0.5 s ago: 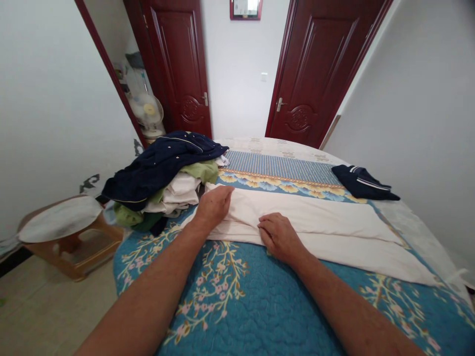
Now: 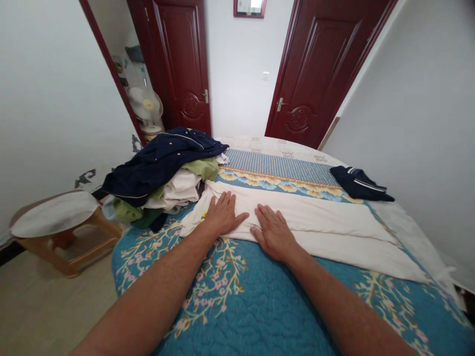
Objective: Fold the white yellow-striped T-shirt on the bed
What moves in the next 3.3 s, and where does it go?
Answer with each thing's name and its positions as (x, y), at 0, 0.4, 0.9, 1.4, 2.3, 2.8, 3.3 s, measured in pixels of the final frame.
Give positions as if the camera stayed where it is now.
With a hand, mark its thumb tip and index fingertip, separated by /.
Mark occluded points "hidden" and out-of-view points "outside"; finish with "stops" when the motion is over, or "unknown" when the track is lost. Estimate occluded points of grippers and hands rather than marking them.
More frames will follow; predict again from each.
white yellow-striped T-shirt: (298, 223) (278, 216) (275, 214) (276, 213) (276, 215) (290, 220) (277, 216)
left hand: (246, 214)/(237, 196) (244, 210)/(233, 193) (242, 212)/(232, 193) (244, 212)/(232, 193) (237, 210)/(228, 193) stops
right hand: (252, 229)/(252, 212) (277, 220)/(283, 206) (352, 226)/(359, 217) (410, 248)/(411, 254) (415, 251)/(419, 258) (334, 223)/(335, 210) (359, 220)/(363, 214)

